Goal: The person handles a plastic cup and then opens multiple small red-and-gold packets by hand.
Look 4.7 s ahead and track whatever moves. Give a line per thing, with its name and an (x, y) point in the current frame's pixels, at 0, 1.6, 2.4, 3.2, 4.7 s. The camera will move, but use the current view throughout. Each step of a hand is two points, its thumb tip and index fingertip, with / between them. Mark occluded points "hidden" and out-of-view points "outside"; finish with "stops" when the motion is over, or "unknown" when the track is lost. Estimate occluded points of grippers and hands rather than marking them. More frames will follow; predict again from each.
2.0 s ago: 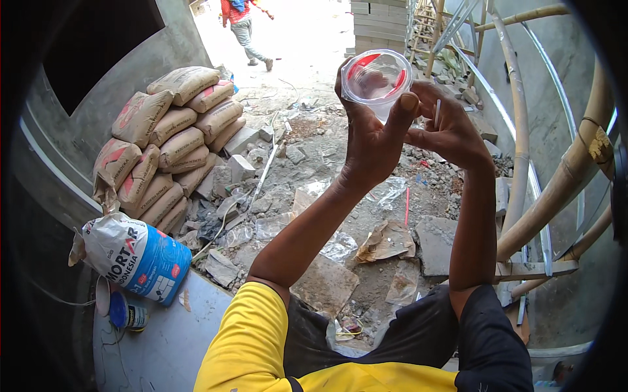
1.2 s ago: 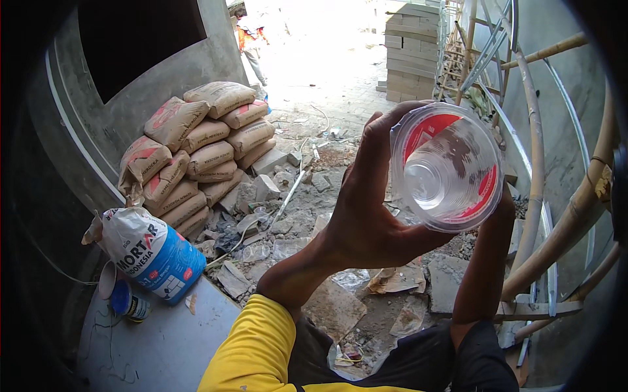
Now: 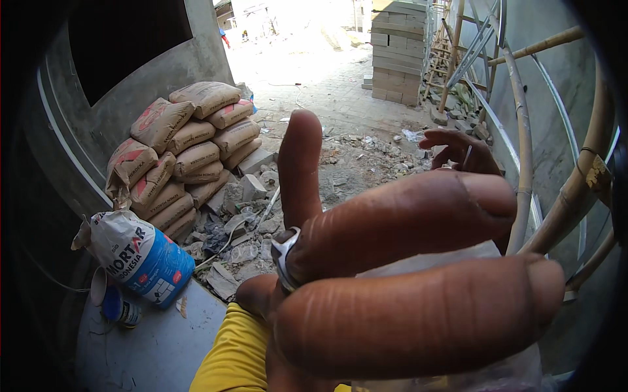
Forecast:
clear plastic cup with red lid remnant: (451, 318) (407, 178) (408, 169) (416, 153) (395, 138)
thin white straw: (467, 155) (423, 153) hidden (437, 145) (429, 135)
left hand: (466, 341)/(501, 204) (408, 196)/(409, 163) (416, 192)/(417, 159) (423, 161)/(412, 135) (384, 128)/(374, 117)
right hand: (434, 172)/(429, 133) (408, 162)/(415, 154) (415, 156)/(421, 149) (433, 144)/(436, 142) (423, 133)/(420, 137)

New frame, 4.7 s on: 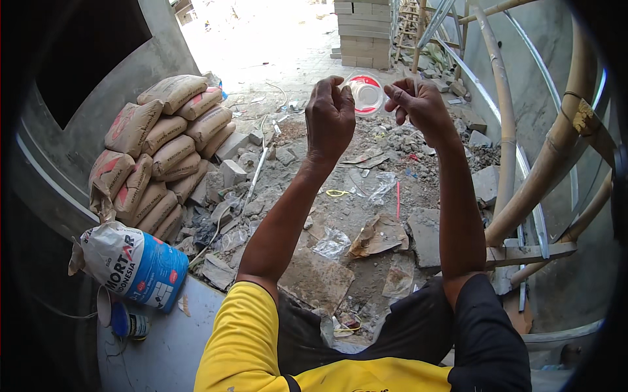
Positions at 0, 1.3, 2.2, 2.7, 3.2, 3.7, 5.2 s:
clear plastic cup with red lid remnant: (361, 95) (376, 133) (351, 111) (360, 112) (357, 119) (366, 120) (366, 78)
thin white straw: (396, 88) hidden (386, 91) (374, 103) (364, 114) (372, 105) hidden
left hand: (347, 86)/(336, 78) (362, 108)/(359, 109) (340, 102)/(337, 90) (352, 101)/(342, 99) (347, 100)/(343, 103) (358, 101)/(354, 103) (374, 104)/(340, 110)
right hand: (389, 87)/(388, 92) (370, 112)/(374, 114) (361, 101)/(373, 92) (371, 97)/(373, 95) (360, 100)/(364, 100) (364, 101)/(371, 98) (383, 83)/(380, 89)

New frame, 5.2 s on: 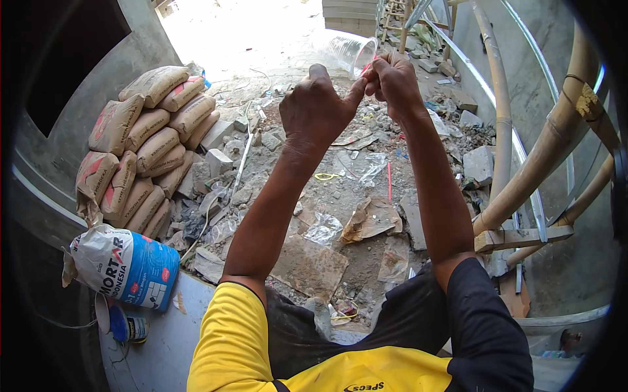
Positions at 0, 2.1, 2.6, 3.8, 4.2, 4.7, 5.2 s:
clear plastic cup with red lid remnant: (352, 54) hidden hidden outside (413, 386) (412, 379) (415, 391)
left hand: (362, 80)/(325, 89) (341, 147)/(332, 128) (331, 187)/(324, 180) (329, 225)/(322, 211) (372, 225)/(369, 216) (371, 229)/(366, 220) (356, 240)/(357, 235)
right hand: (371, 58)/(368, 65) (388, 122)/(388, 126) (399, 162)/(402, 164) outside (418, 388)/(417, 388) (416, 381)/(414, 382) outside

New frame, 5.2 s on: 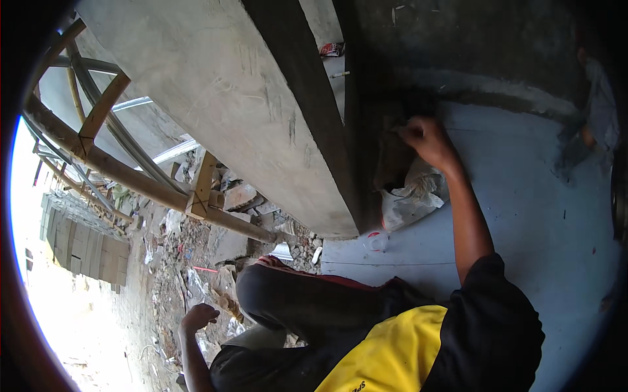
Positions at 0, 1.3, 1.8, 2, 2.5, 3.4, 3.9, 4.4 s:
thin white straw: hidden hidden hidden hidden hidden (223, 277) (180, 245) (143, 211)
strip of red-and-gold coffee packets: (332, 49) (341, 24) outside (407, 175) (206, 325) (204, 324) (198, 302) (205, 266)
single red-and-gold coffee packet: hidden hidden (446, 9) (449, 93) (207, 259) (225, 300) (191, 264) (160, 239)
left hand: (217, 314)/(215, 312) (212, 336)/(212, 333) (189, 291)/(183, 283) (203, 265)/(183, 232) (210, 282)/(221, 272) (213, 297)/(216, 295) (178, 264)/(191, 256) (167, 263)/(183, 247)
right hand: (404, 131)/(407, 128) (352, 13)/(351, 12) outside (448, 46)/(456, 43) (191, 234)/(194, 222) (210, 295)/(221, 282) (177, 248)/(187, 245) (144, 220)/(155, 224)

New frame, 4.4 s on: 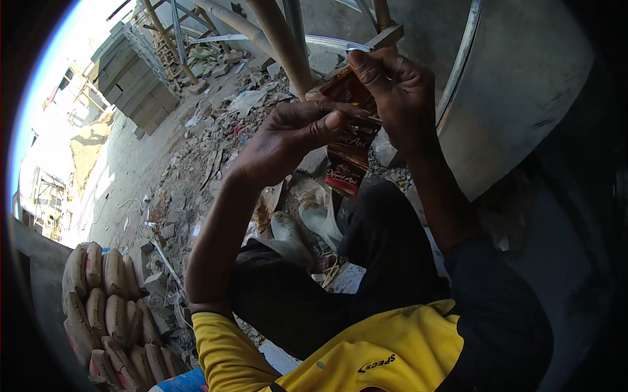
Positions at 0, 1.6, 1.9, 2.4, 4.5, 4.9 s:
thin white straw: (358, 48) (559, 151) (520, 127) (528, 88) (437, 180) hidden
strip of red-and-gold coffee packets: (349, 157) (537, 132) (507, 117) (506, 83) hidden hidden
single red-and-gold coffee packet: (343, 90) (244, 116) (246, 128) (239, 147) (288, 153) (290, 128)
left hand: (332, 121)/(352, 120) (250, 108)/(237, 87) (251, 120)/(240, 99) (242, 137)/(234, 121) (279, 140)/(278, 140) (275, 116)/(275, 116)
right hand: (359, 55)/(349, 72) (545, 139)/(552, 131) (512, 122)/(517, 114) (517, 82)/(519, 79) (431, 179)/(437, 151) (316, 81)/(310, 43)

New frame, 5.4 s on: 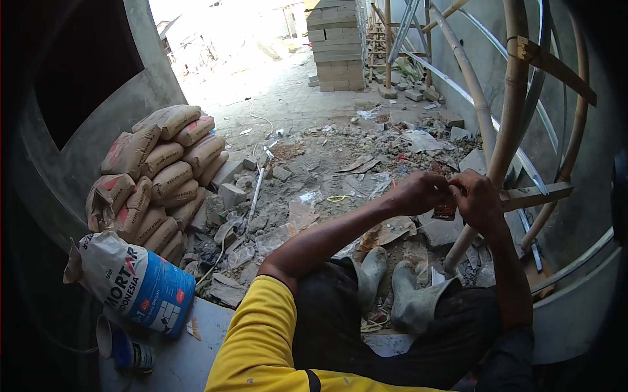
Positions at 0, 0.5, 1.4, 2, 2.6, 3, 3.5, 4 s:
single red-and-gold coffee packet: (446, 206) (454, 213) (456, 193) (454, 189) (455, 194) (460, 189) (452, 188) (454, 194)
left hand: (449, 193)/(449, 189) (456, 200)/(453, 196) (449, 192)/(450, 192) (449, 185)/(449, 183) (450, 195)/(446, 192) (453, 194)/(453, 192) (454, 191)/(457, 175) (442, 194)/(444, 197)
right hand: (455, 184)/(456, 182) (463, 194)/(466, 191) (460, 189)/(464, 188) (462, 186)/(460, 180) (455, 198)/(462, 198) (459, 192)/(467, 194) (462, 183)/(460, 185) (458, 192)/(462, 190)

